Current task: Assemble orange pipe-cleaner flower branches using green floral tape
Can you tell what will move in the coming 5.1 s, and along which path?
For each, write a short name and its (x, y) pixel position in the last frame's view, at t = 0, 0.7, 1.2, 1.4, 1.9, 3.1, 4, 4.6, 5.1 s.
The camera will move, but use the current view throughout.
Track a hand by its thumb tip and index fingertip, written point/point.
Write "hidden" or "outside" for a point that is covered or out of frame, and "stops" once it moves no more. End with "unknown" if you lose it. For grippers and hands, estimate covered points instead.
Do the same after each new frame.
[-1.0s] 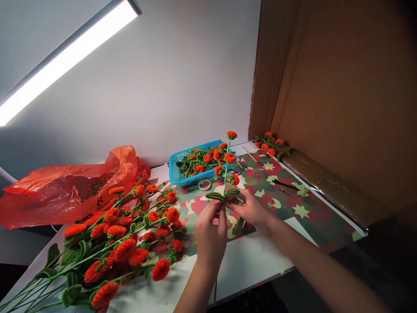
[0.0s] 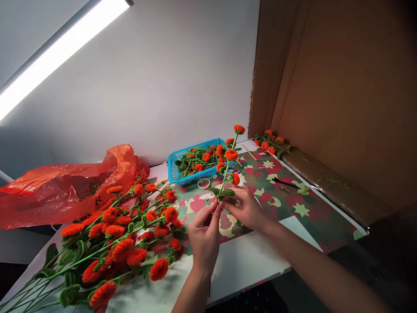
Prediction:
left hand: (222, 209)/(220, 203) (219, 209)/(219, 214) (221, 210)/(221, 214) (222, 212)/(221, 218) (222, 209)/(222, 217) (224, 220)/(231, 226) (226, 218)/(228, 222) (226, 217)/(229, 218) (223, 220)/(227, 226)
right hand: (220, 203)/(220, 206) (218, 205)/(214, 206) (220, 206)/(219, 206) (222, 209)/(222, 210) (218, 205)/(220, 209) (230, 206)/(227, 202) (225, 203)/(226, 209) (225, 207)/(227, 214) (223, 209)/(225, 215)

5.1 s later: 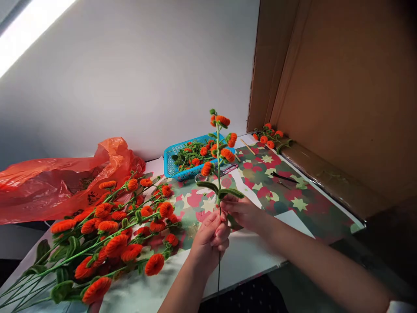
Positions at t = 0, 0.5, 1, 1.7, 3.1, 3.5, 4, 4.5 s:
orange pipe-cleaner flower branch: (219, 174) (218, 176) (207, 180) (192, 182) (128, 236) (136, 231) (145, 230) (166, 214)
green floral tape roll: (234, 222) (229, 216) (226, 220) hidden (218, 275) (216, 272) (214, 269) (218, 260)
left hand: (220, 215)/(223, 221) (221, 209)/(218, 204) (217, 205)/(218, 202) (217, 201)/(219, 198) (175, 248)/(180, 233) (176, 243)/(179, 229) (182, 246)/(187, 232) (191, 239)/(196, 227)
right hand: (220, 204)/(222, 210) (218, 206)/(220, 207) (214, 214)/(213, 217) (215, 200)/(215, 206) (173, 249)/(191, 251) (181, 252)/(182, 256) (180, 248)/(193, 249) (188, 237)/(196, 244)

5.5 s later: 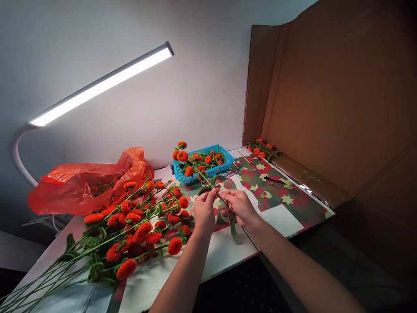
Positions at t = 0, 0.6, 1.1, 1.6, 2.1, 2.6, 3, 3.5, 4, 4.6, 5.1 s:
orange pipe-cleaner flower branch: (205, 178) (209, 167) (206, 162) (211, 164) (211, 168) (208, 171) (214, 177) (206, 171) (203, 169) (206, 172) (209, 172)
green floral tape roll: (233, 225) (232, 222) (234, 216) (237, 215) (237, 220) (230, 223) (233, 227) (230, 222) (224, 219) (228, 232) (260, 219)
left hand: (216, 189)/(218, 190) (218, 185)/(222, 184) (217, 182)/(224, 180) (221, 184)/(222, 183) (223, 187)/(228, 187) (221, 192)/(221, 193) (218, 191)/(220, 195) (218, 190)/(222, 189) (222, 193)/(223, 192) (223, 196)/(221, 193) (223, 192)/(223, 188)
right hand: (219, 191)/(220, 195) (219, 188)/(221, 195) (221, 186)/(223, 192) (220, 189)/(220, 197) (223, 195)/(223, 199) (223, 198)/(223, 206) (223, 203)/(224, 207) (221, 199)/(222, 204) (221, 200)/(221, 203) (222, 199)/(222, 203) (232, 203)/(241, 206)

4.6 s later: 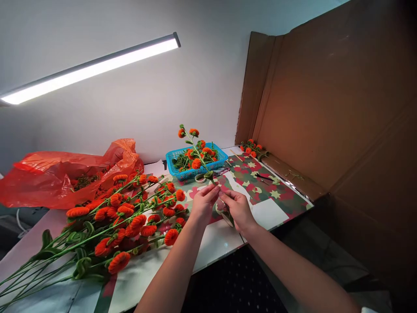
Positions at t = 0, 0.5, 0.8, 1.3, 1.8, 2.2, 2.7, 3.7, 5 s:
green floral tape roll: (227, 219) (256, 207) (252, 203) (250, 206) (250, 206) hidden hidden hidden hidden
right hand: (219, 191)/(218, 196) (228, 195)/(236, 198) (229, 199)/(232, 201) (230, 197)/(222, 193) (225, 192)/(221, 195) (218, 191)/(222, 196) (224, 192)/(222, 198) (221, 192)/(220, 199) (227, 195)/(228, 200)

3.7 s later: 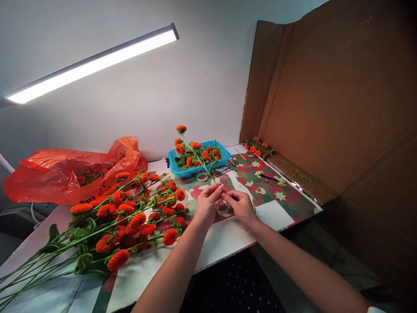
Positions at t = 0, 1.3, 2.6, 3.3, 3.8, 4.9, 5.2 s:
orange pipe-cleaner flower branch: (204, 166) (206, 163) (209, 164) (209, 164) (209, 164) (190, 165) (198, 160)
left hand: (223, 187)/(220, 187) (224, 187)/(223, 183) (222, 184)/(216, 177) (222, 186)/(217, 180) (220, 186)/(216, 178) (215, 184)/(209, 180) (216, 183)/(212, 180)
right hand: (222, 193)/(221, 199) (228, 196)/(229, 201) (229, 194)/(229, 194) (226, 194)/(229, 200) (225, 196)/(220, 199) stops

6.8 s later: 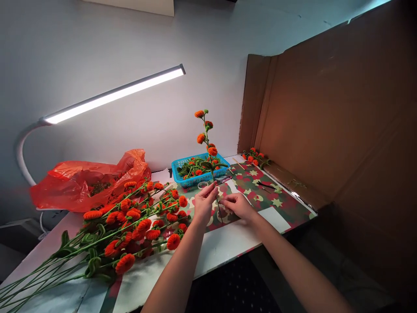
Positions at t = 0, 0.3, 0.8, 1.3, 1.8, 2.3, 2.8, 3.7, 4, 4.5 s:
orange pipe-cleaner flower branch: (210, 162) (207, 168) (205, 166) (196, 168) (200, 169) (214, 165) (204, 166) (213, 160) (205, 168) (208, 166)
left hand: (219, 189)/(216, 183) (219, 189)/(216, 183) (218, 189)/(213, 185) (220, 192)/(216, 184) (219, 193)/(213, 187) (219, 192)/(216, 188) (218, 190)/(214, 186) (225, 195)/(222, 187) stops

